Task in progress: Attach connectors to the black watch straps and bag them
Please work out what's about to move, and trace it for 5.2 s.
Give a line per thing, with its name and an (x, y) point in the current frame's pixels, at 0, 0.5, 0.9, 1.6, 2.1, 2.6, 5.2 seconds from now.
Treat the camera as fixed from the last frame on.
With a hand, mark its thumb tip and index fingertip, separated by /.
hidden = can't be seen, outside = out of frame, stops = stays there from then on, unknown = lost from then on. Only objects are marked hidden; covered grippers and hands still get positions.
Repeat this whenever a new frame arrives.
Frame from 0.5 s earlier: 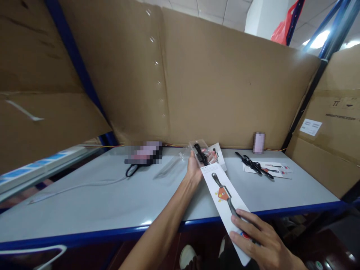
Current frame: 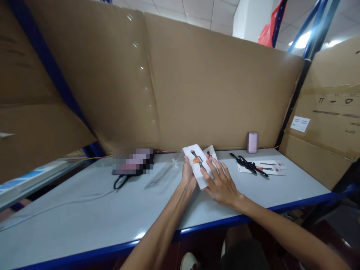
white printed backing card: (198, 164) (217, 167) (230, 171) (224, 166) stops
clear plastic blister shell: (163, 173) (163, 173) (163, 173) (174, 160) (174, 153) (191, 158) (205, 176)
black strap-shaped tool: (254, 167) (254, 167) (254, 167) (254, 167) (254, 167) (254, 167) (222, 161)
left hand: (187, 156)/(204, 152) (207, 151)/(218, 155) (188, 150)/(188, 151) (179, 161)/(171, 160) (181, 157)/(170, 153) (199, 152)/(204, 154) (210, 155)/(220, 158)
right hand: (200, 186)/(197, 170) (225, 177)/(224, 177) (234, 177)/(235, 178) (256, 174)/(258, 173) (264, 166)/(265, 166) unknown

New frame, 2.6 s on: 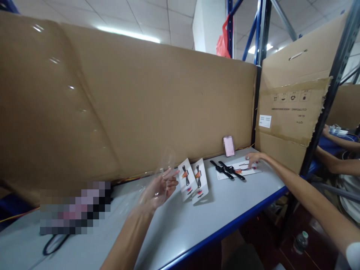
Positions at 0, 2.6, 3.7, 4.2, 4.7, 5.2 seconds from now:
clear plastic blister shell: (157, 181) (176, 199) (170, 192) (167, 190) (167, 189) (162, 187)
black strap-shaped tool: (232, 171) (196, 176) (171, 186) (168, 186) (170, 184) (167, 183)
white printed backing card: (241, 172) (241, 172) (239, 173) (248, 175) (239, 197) (224, 233)
left hand: (171, 171)/(176, 172) (183, 172)/(195, 171) (158, 178)/(171, 170) (154, 180)/(165, 171) (153, 179)/(162, 174) (148, 179)/(160, 174)

